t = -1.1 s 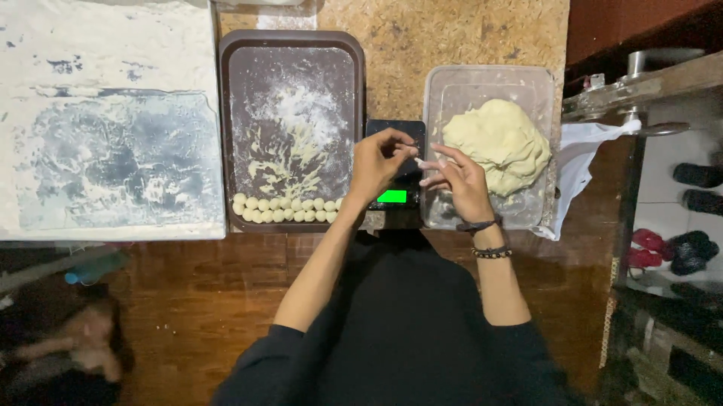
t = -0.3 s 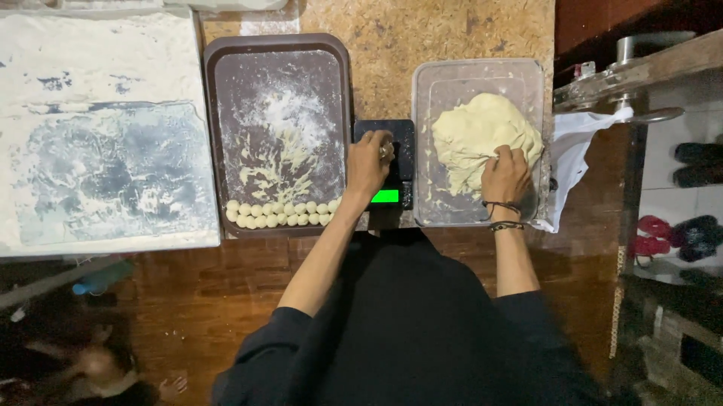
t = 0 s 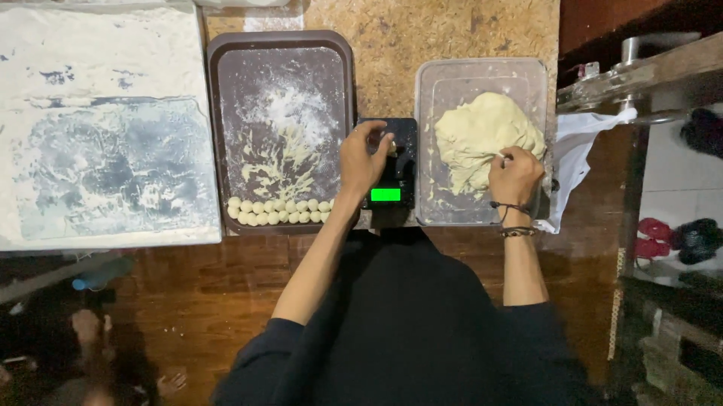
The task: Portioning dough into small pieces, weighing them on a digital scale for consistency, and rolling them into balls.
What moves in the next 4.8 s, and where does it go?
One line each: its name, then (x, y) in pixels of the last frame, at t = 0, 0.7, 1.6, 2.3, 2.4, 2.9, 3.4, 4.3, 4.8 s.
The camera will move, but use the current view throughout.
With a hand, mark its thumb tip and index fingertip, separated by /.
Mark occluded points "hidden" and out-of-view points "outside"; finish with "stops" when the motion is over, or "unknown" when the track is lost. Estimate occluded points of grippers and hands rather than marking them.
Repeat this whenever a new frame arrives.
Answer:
small dough piece: (391, 148) (411, 161) hidden hidden (433, 162) (409, 152) (390, 144) stops
left hand: (391, 137)/(386, 126) (407, 163)/(407, 149) (392, 151)/(396, 146) (420, 148)/(420, 136) (429, 163)/(429, 148) (393, 157)/(397, 147) (391, 146)/(391, 144) (373, 127)/(375, 127) (329, 126)/(335, 125)
right hand: (503, 157)/(502, 155) (409, 168)/(412, 148) (494, 161)/(495, 156) (458, 165)/(467, 147) (436, 168)/(442, 152) (405, 176)/(414, 152) (481, 167)/(493, 157) (497, 167)/(497, 163) (519, 164)/(531, 148)

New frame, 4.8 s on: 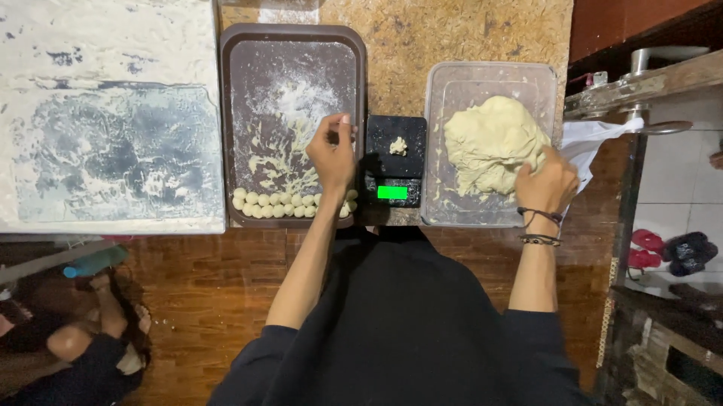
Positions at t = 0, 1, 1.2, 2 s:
left hand: (345, 119)/(351, 119) (375, 160)/(375, 145) (390, 153)/(393, 146) (395, 154)/(394, 156)
right hand: (528, 166)/(541, 151) (397, 156)/(404, 144) (404, 156)/(406, 150) (409, 161)/(407, 157)

